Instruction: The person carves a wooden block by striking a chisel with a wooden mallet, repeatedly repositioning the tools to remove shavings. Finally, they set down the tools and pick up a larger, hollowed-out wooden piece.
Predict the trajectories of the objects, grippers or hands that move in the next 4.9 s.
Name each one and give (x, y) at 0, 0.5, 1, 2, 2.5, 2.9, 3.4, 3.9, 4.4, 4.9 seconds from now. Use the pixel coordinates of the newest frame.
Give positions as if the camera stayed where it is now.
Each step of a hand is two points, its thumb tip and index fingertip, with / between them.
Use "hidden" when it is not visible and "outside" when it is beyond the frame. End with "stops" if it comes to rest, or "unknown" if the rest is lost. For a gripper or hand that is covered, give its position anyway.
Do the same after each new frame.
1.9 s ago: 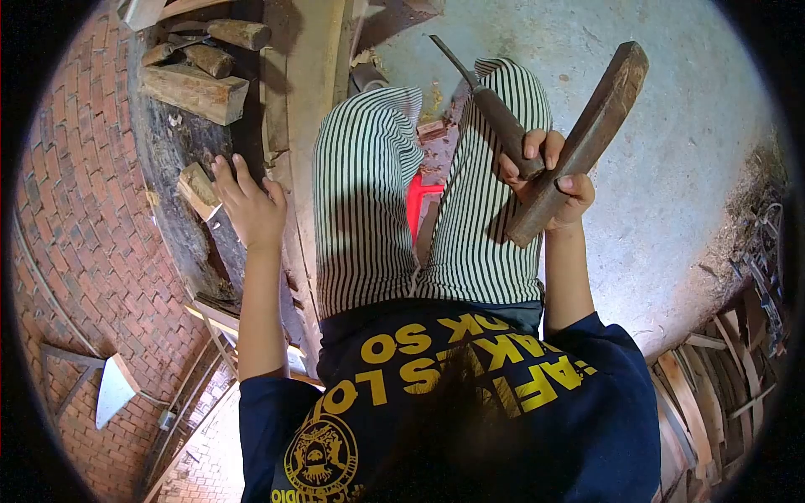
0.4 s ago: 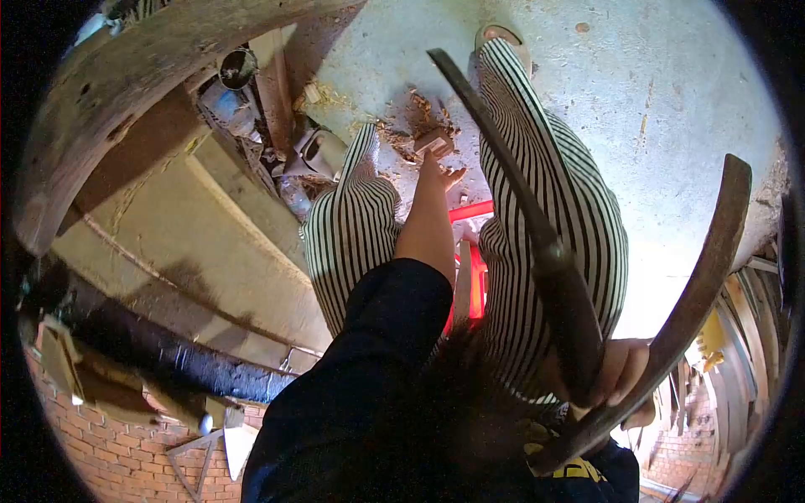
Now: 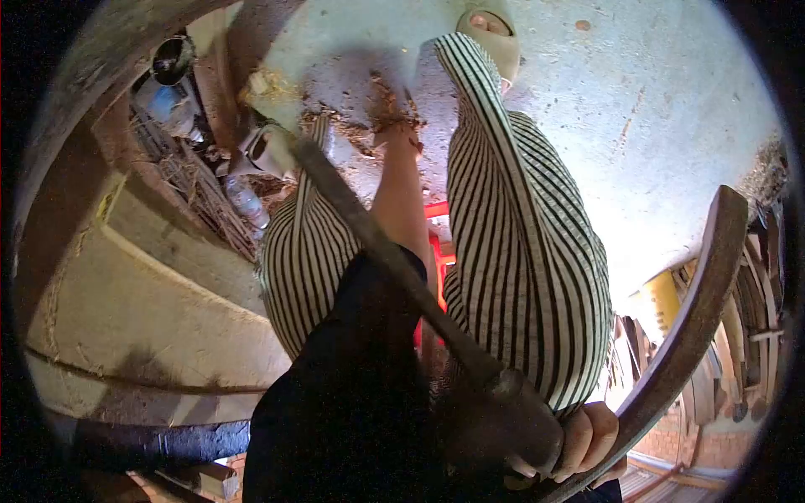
chisel with dark wooden handle: (484, 375) (562, 389) (548, 493) (407, 463) (362, 463) (342, 458) outside outside outside outside
long dark wooden mallet stick: (679, 346) (644, 446) (607, 476) (528, 502) outside outside outside outside outside outside
chunky pale wooden block: (396, 130) (415, 123) (310, 492) (258, 448) (254, 450) (252, 447) (279, 447) (287, 452) stops
left hand: (420, 127)/(431, 135) (424, 127)/(397, 129) (340, 482)/(278, 470) (265, 439)/(248, 441) (263, 442)/(247, 441) (261, 444)/(248, 433) (293, 445)/(269, 434) (307, 446)/(276, 443) (335, 476)/(315, 484) outside
right hand: (602, 462)/(586, 454) (618, 480)/(602, 472) (605, 477)/(590, 471) (496, 485)/(481, 474) (430, 495)/(426, 480) (386, 486)/(384, 476) outside outside outside outside

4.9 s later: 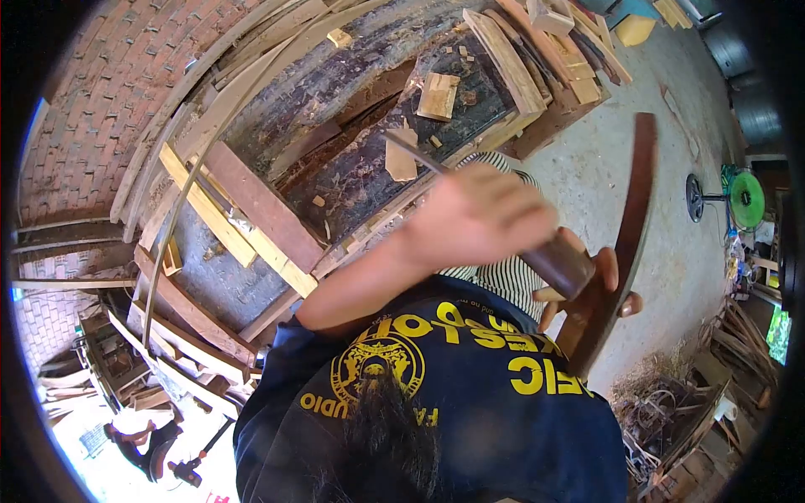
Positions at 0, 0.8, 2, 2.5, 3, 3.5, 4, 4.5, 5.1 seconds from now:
chisel with dark wooden handle: (535, 248) (421, 86) (443, 69) (399, 78) (407, 78) (429, 59) (414, 49) (397, 55) (391, 61)
long dark wooden mallet stick: (623, 251) (558, 204) (532, 178) (533, 180) (520, 177) (517, 157) (599, 48) (566, 35) (518, 40)
left hand: (529, 231)/(539, 218) (389, 95)/(377, 65) (443, 91)/(436, 67) (358, 68)/(356, 51) (366, 70)/(367, 48) (431, 69)/(427, 48) (432, 72)/(426, 48) (436, 74)/(436, 58) (426, 77)/(439, 51)
right hand: (627, 309)/(611, 276) (537, 250)/(539, 241) (524, 241)/(526, 219) (526, 244)/(529, 218) (523, 246)/(525, 218) (530, 241)/(531, 208) (630, 169)/(637, 99) (601, 99)/(588, 50) (566, 113)/(550, 65)

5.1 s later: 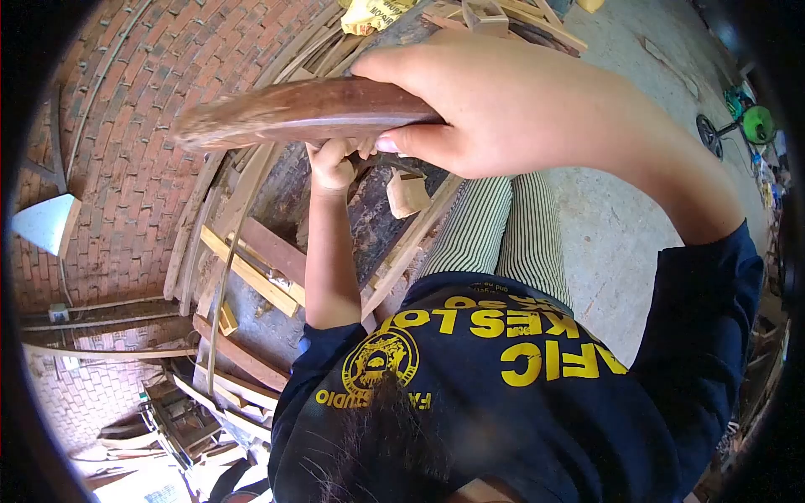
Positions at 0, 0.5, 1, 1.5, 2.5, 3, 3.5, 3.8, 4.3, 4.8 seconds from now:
chisel with dark wooden handle: (323, 140) (324, 144) (319, 149) (319, 147) (303, 158) (314, 200) (325, 237) (382, 259) (446, 224) (533, 234)
long dark wooden mallet stick: (352, 108) (372, 76) (358, 58) (348, 61) (292, 114) (267, 128) (474, 130) (457, 158) (454, 194) (546, 185)
left hand: (354, 139)/(356, 116) (345, 154)/(341, 139) (339, 152)/(333, 141) (345, 154)/(339, 143) (316, 155)/(310, 135) (347, 165)/(336, 143) (353, 228)/(346, 224) (399, 251)/(384, 239) (466, 266)/(465, 251) (451, 177)/(402, 151)
right hand: (407, 136)/(390, 106) (456, 131)/(445, 89) (404, 102)/(422, 62) (427, 121)/(419, 65) (374, 167)/(333, 128) (359, 144)/(313, 103) (490, 157)/(464, 92) (484, 211)/(490, 163) (492, 233)/(488, 225) (565, 203)/(534, 198)

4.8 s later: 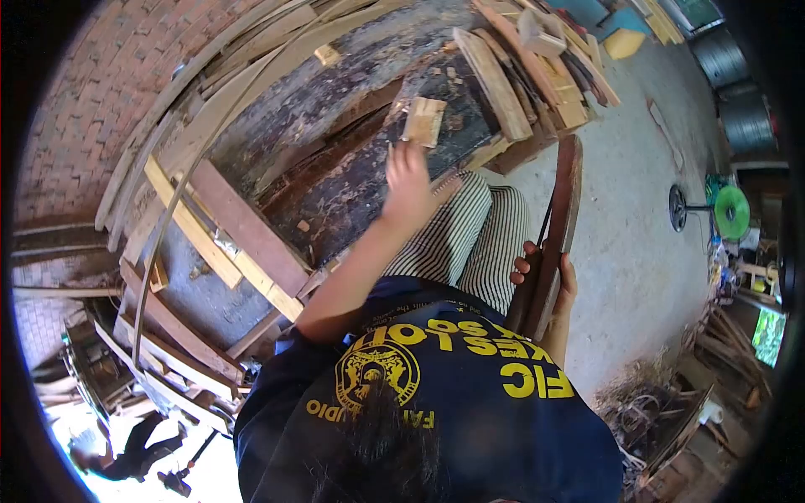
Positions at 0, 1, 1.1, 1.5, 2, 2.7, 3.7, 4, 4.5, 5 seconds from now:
chisel with dark wooden handle: (531, 274) (514, 282) (523, 289) (517, 291) (461, 262) (383, 189) (401, 138) (399, 137) (368, 154) (375, 203)
long dark wooden mallet stick: (558, 233) (534, 234) (547, 238) (538, 239) (485, 209) (484, 212) (488, 217) stops
notched, chiselled wooden block: (424, 122) (501, 162) (493, 172) (383, 176) (390, 182) (390, 182) (390, 182) (390, 182) (390, 182) (392, 195)
left hand: (456, 183)/(414, 137) (490, 186)/(496, 164) (496, 196)/(498, 174) (405, 199)/(363, 180) (459, 282)/(471, 274) (355, 175)/(333, 172) (388, 111)/(386, 99) (404, 117)/(398, 110) (398, 158)/(376, 138) (381, 213)/(381, 186)
right hand: (571, 256)/(542, 240) (539, 267)/(520, 256) (544, 272)/(521, 268) (539, 271)/(524, 261) (495, 233)/(470, 205) (482, 223)/(481, 223) (486, 234)/(484, 233) stops

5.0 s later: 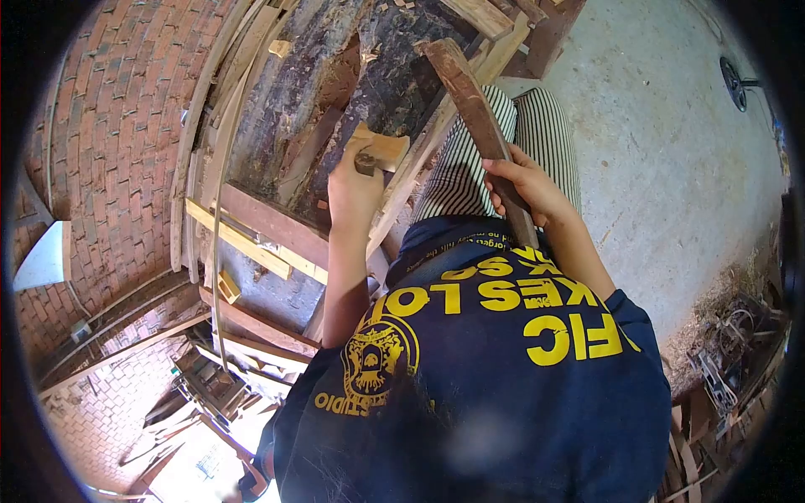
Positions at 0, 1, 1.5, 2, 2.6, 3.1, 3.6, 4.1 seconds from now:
chisel with dark wooden handle: (366, 162) (283, 149) (280, 137) (286, 129) (276, 132) (269, 128) (277, 141) (303, 110)
long dark wooden mallet stick: (485, 136) (484, 135) (482, 132) (484, 131) (461, 106) (226, 105) (420, 65) (468, 105)
notched, chiselled wooden block: (381, 147) (367, 137) stops
left hand: (375, 170)/(366, 144) (233, 131)/(231, 143) (233, 113)/(230, 126) (243, 93)/(241, 109) (241, 100)/(237, 111) (241, 87)/(235, 83) (229, 130)/(226, 142) (238, 91)/(245, 111)
right hand: (486, 161)/(489, 160) (488, 161)/(489, 159) (487, 159)/(488, 158) (487, 161)/(489, 157) (469, 141)/(469, 127) (291, 137)/(290, 79) (457, 113)/(466, 80) (493, 154)/(508, 130)

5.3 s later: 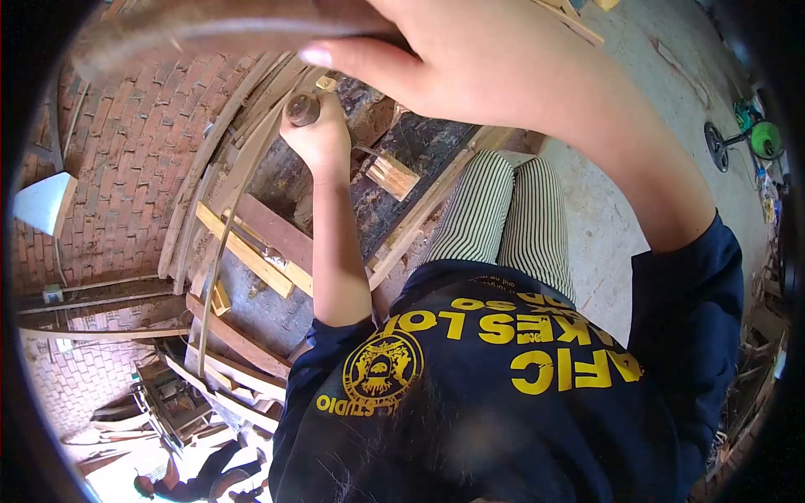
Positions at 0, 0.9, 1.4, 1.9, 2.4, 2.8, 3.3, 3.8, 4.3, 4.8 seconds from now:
chisel with dark wooden handle: (312, 119) (326, 119) (317, 119) (321, 116) (342, 104) (335, 105) (333, 114) (344, 97) (344, 83) (351, 79)
long dark wooden mallet stick: (302, 19) (335, 90) (405, 49) (413, 58) (367, 74) (399, 7) (362, 35) (368, 11) (434, 81) (437, 116)
left hand: (323, 92)/(324, 95) (344, 91)/(340, 95) (327, 97)/(329, 107) (334, 95)/(332, 102) (372, 82)/(360, 79) (354, 81)/(349, 85) (362, 87)/(344, 86) (374, 77)/(363, 78) (364, 69)/(359, 74) (368, 67)/(356, 68)
right hand: (339, 76)/(352, 39) (377, 120)/(380, 79) (425, 81)/(458, 58) (438, 102)/(444, 47) (390, 110)/(406, 83) (386, 66)/(406, 30) (358, 90)/(361, 39) (365, 79)/(380, 40) (460, 139)/(476, 117) (461, 156)/(467, 128)

